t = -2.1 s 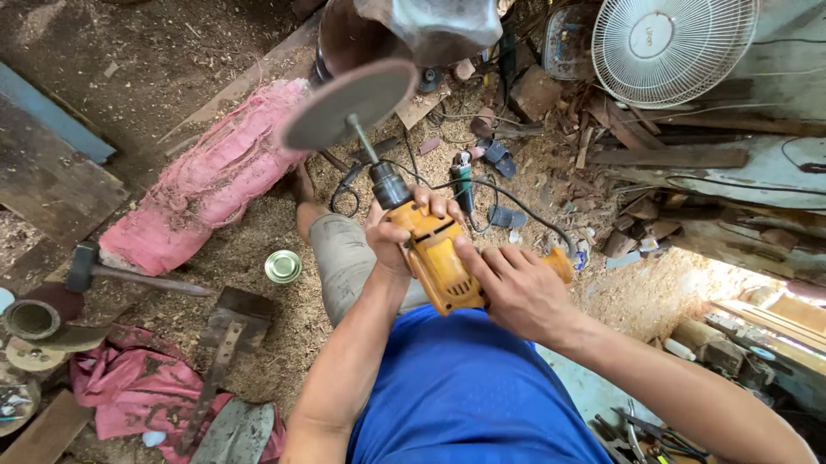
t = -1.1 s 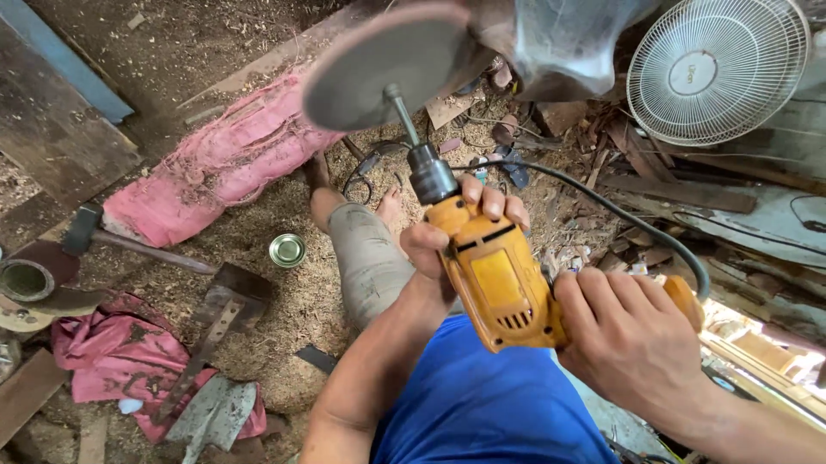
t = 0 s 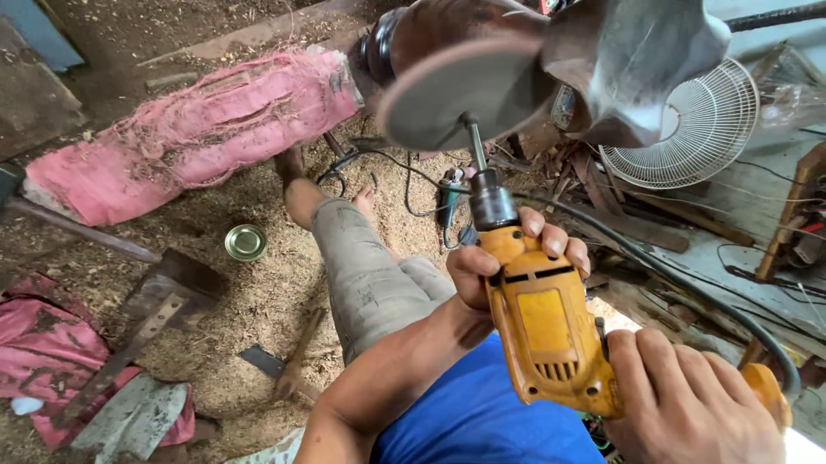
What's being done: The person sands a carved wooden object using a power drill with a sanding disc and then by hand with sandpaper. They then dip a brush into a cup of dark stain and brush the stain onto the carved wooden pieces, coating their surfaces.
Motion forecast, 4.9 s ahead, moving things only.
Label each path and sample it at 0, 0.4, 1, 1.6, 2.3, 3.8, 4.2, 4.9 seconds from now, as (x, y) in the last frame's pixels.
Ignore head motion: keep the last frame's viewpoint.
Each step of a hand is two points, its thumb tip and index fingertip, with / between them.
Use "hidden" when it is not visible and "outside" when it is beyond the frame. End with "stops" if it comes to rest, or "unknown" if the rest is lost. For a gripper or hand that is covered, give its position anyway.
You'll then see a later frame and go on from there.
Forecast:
yellow power drill with sanding disc: (533, 286) (521, 288) (525, 299) (421, 226) (288, 111) outside outside (252, 127)
dark carved wooden vase with wavy rim: (529, 45) (529, 45) (529, 45) (529, 45) (545, 15) outside (554, 20) (549, 52)
left hand: (489, 266)/(530, 240) (480, 275)/(517, 244) (484, 284)/(521, 249) (387, 211)/(420, 175) (245, 85)/(280, 74) outside outside (205, 76)/(246, 70)
right hand: (629, 401)/(627, 330) (613, 403)/(618, 333) (616, 375)/(621, 331) (571, 245)/(624, 182) (548, 66)/outside (716, 97)/(732, 99) outside/(729, 21) outside

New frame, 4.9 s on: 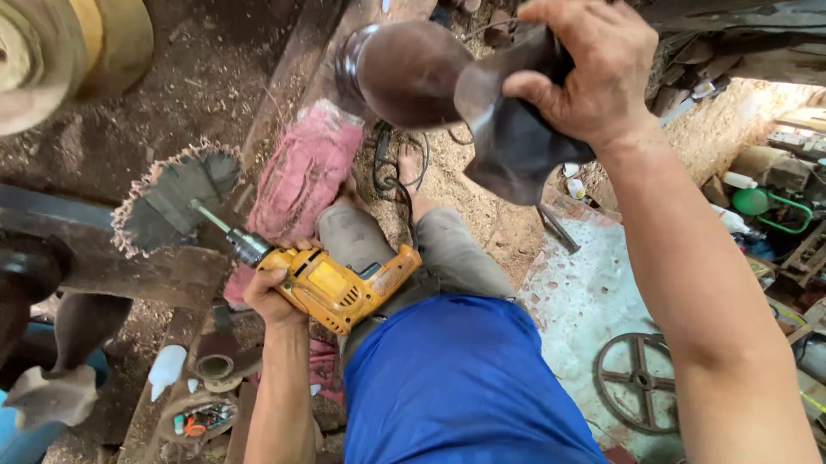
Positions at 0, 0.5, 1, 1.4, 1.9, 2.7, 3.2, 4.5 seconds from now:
yellow power drill with sanding disc: (314, 277) (380, 310) (523, 325) (515, 312) (500, 305) (515, 313) (534, 320) (424, 292)
left hand: (277, 275)/(289, 247) (350, 321)/(357, 284) (514, 331)/(516, 286) (494, 313)/(502, 273) (462, 292)/(474, 256) (473, 297)/(487, 263) (489, 301)/(501, 270) (398, 297)/(403, 271)
right hand: (506, 87)/(539, 22) (473, 348)/(449, 290) (527, 310)/(544, 289) (524, 288)/(529, 275) (533, 283)/(519, 275) (549, 288)/(532, 283) (571, 296)/(551, 292) (547, 277)/(559, 246)

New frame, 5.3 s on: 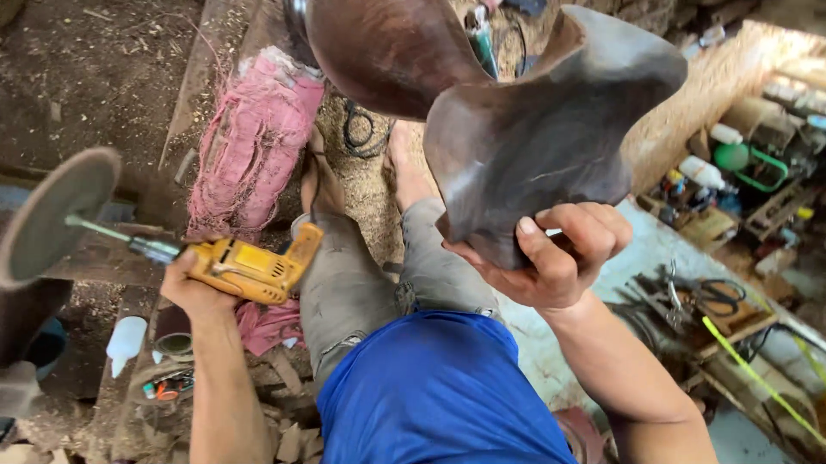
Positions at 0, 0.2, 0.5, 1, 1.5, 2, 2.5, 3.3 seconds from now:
yellow power drill with sanding disc: (232, 264) (206, 252) (208, 271) (239, 267) (254, 239) (257, 224) (278, 229) (278, 229)
dark carved wooden vase with wavy rim: (465, 97) (454, 89) (445, 81) (413, 65) (411, 48) (427, 56) (445, 84) (387, 62)
left hand: (190, 257)/(196, 241) (175, 238)/(175, 226) (204, 244)/(199, 233) (235, 239)/(230, 240) (248, 210)/(238, 216) (249, 194)/(222, 204) (268, 132)/(270, 120) (376, 45)/(373, 12)
right hand: (450, 242)/(520, 231) (459, 245)/(516, 232) (474, 244)/(522, 227) (460, 195)/(478, 161) (479, 194)/(488, 195) (682, 187)/(659, 125) (708, 109)/(679, 124) (542, 167)/(514, 160)

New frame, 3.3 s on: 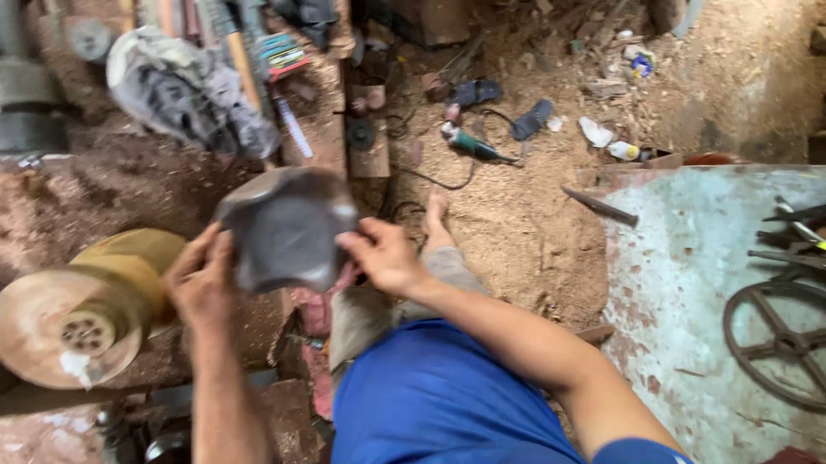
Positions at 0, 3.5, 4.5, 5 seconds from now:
dark carved wooden vase with wavy rim: (294, 226) hidden (308, 216) (316, 214)
reddish sandpaper sheet: (416, 151) (432, 145) (408, 332) (357, 246)
right hand: (342, 236)/(342, 239) (433, 153)/(437, 149) (415, 333)/(407, 316) (347, 248)/(334, 231)

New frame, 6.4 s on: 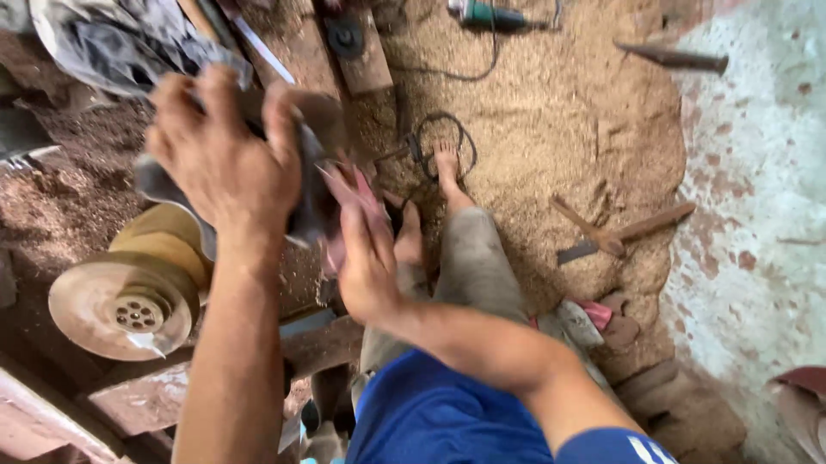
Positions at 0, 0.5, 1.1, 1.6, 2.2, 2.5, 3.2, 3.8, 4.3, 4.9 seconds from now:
dark carved wooden vase with wavy rim: (307, 148) (314, 161) (295, 151) (293, 134) (265, 139) (261, 114) (240, 117) (247, 120) (247, 143) (269, 148)
reddish sandpaper sheet: (346, 213) (360, 221) (353, 153) (357, 238) (223, 80) (252, 68) (262, 76) (349, 32) (331, 100) (253, 76)
left hand: (276, 109)/(227, 91) (275, 115)/(234, 108) (226, 106)/(189, 107) (230, 102)/(189, 90) (213, 127)/(154, 140) (225, 118)/(165, 135) (226, 107)/(165, 134) (225, 132)/(147, 154) (208, 180)/(200, 200) (199, 178)/(184, 229)
right hand: (358, 220)/(330, 180) (381, 187)/(345, 166) (345, 130)/(305, 116) (386, 228)/(402, 197) (229, 55)/(204, 71) (225, 63)/(215, 102) (278, 65)/(251, 92) (363, 34)/(339, 55) (313, 95)/(310, 108) (257, 57)/(232, 91)

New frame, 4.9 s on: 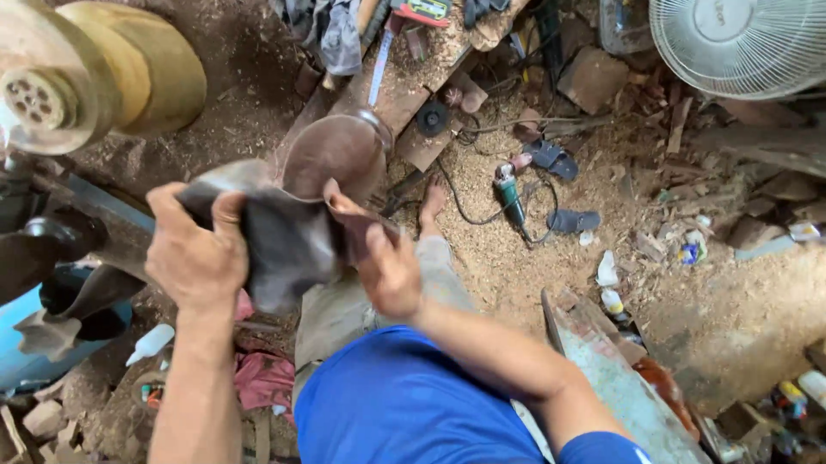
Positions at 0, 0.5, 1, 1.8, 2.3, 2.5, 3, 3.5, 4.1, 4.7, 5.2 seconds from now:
dark carved wooden vase with wavy rim: (310, 200) (322, 188) (330, 185) (332, 186) (321, 183) (327, 185) (320, 181) (325, 187) (325, 190) (310, 194) (327, 163)
reddish sandpaper sheet: (355, 222) (372, 169) (345, 149) (387, 201) (443, 214) (378, 196) (339, 140) (357, 192) (363, 178) (355, 176) (314, 168)
left hand: (245, 192)/(189, 196) (262, 170)/(198, 181) (266, 170)/(202, 185) (270, 185)/(207, 191) (262, 184)/(200, 168) (312, 193)/(261, 141) (318, 196)/(256, 152) (316, 193)/(256, 149) (321, 190)/(264, 166) (310, 196)/(266, 166) (267, 183)/(233, 138)
right hand: (369, 223)/(334, 207) (386, 181)/(349, 177) (363, 187)/(352, 152) (404, 174)/(370, 155) (463, 231)/(430, 231) (404, 176)/(379, 179) (378, 160)/(344, 154) (367, 210)/(340, 185) (381, 207)/(362, 189) (362, 188)/(343, 182) (329, 185)/(308, 176)

